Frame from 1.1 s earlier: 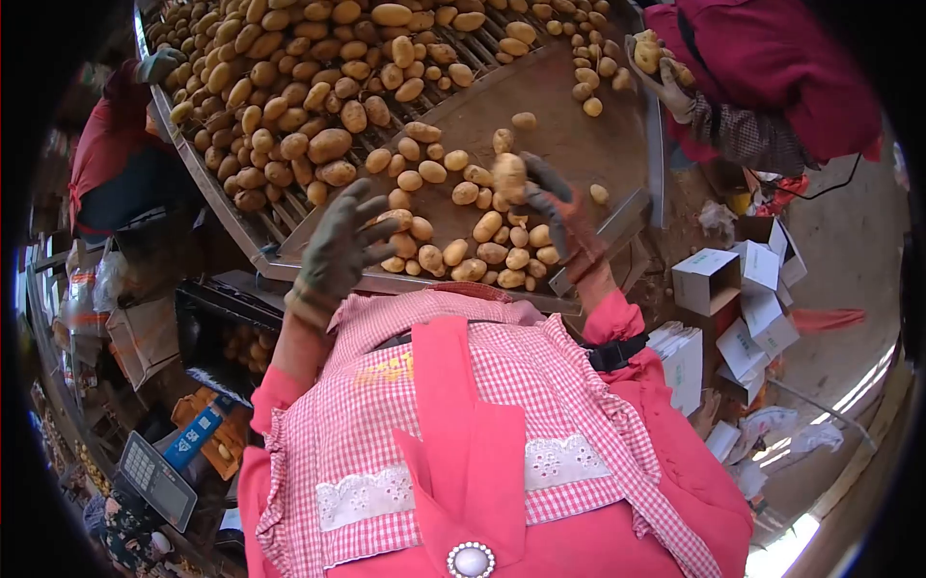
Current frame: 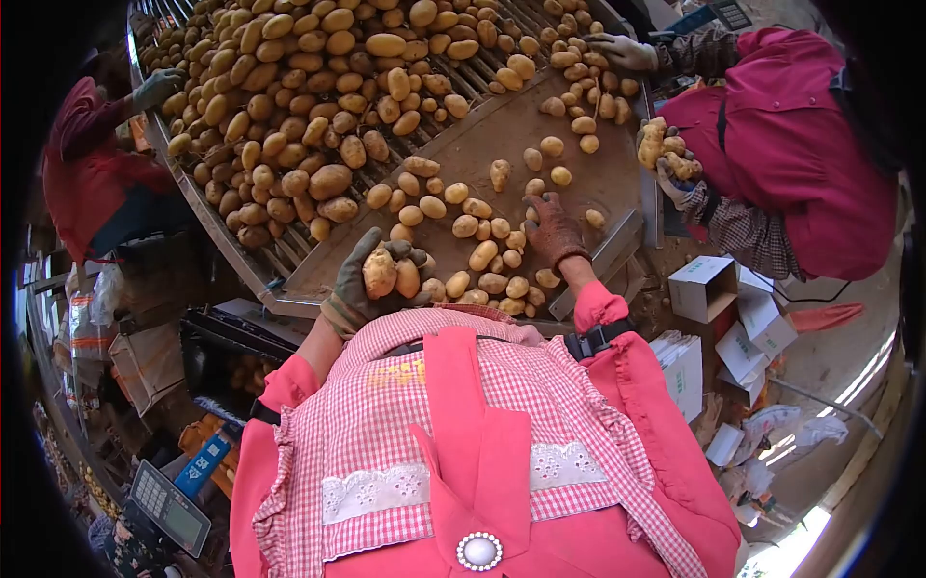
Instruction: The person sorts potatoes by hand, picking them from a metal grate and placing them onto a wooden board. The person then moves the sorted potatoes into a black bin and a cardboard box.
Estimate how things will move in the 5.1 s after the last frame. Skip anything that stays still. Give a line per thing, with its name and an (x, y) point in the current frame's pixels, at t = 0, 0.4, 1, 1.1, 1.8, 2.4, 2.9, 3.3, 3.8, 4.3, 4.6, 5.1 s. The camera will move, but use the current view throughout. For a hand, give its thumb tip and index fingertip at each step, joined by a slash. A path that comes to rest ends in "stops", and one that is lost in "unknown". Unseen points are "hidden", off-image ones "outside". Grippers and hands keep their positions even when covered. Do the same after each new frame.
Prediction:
handful of potatoes: (389, 273) (405, 281) (320, 291) (306, 308) (299, 411) hidden hidden hidden hidden hidden hidden hidden
large oval potato: (330, 182) (330, 182) (330, 182) (330, 182) (330, 182) (330, 182) (330, 182) (344, 200) (318, 230) (294, 261) (279, 376) (323, 498)
left hand: (376, 230)/(406, 247) (395, 248)/(428, 239) (284, 276)/(319, 249) (268, 299)/(300, 269) (265, 414)/(281, 399) (280, 325)/(270, 309) (377, 251)/(368, 207) (389, 264)/(398, 234) (346, 220)/(353, 195) (256, 242)/(291, 232) (246, 374)/(268, 358) (312, 499)/(313, 486)
right hand: (525, 224)/(529, 200) (462, 249)/(461, 223) (540, 267)/(554, 228) (543, 263)/(557, 227) (537, 288)/(533, 258) (525, 288)/(525, 250) (495, 299)/(495, 263) (491, 295)/(498, 264) (494, 293)/(504, 263) (494, 296)/(494, 263) (520, 252)/(520, 218) (561, 194)/(552, 170)

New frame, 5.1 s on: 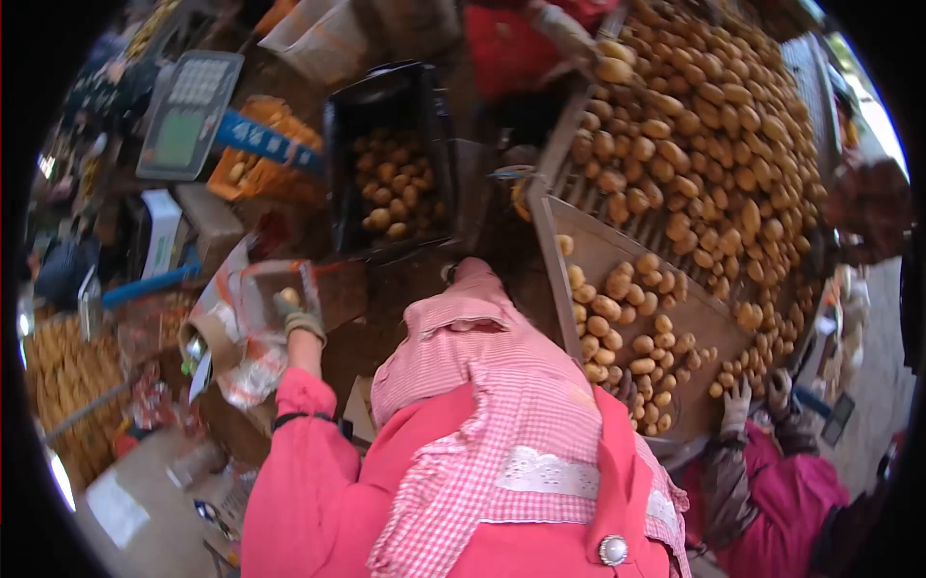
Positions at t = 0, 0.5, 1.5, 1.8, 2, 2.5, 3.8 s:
left hand: (279, 287)/(291, 280) (618, 224)/(630, 182) (659, 296)/(684, 288) (707, 228)/(719, 202) (695, 256)/(709, 224) (757, 250)/(770, 239) (725, 280)/(735, 276)
right hand: (680, 391)/(694, 375) (607, 388)/(631, 377) (609, 390)/(635, 381) stops

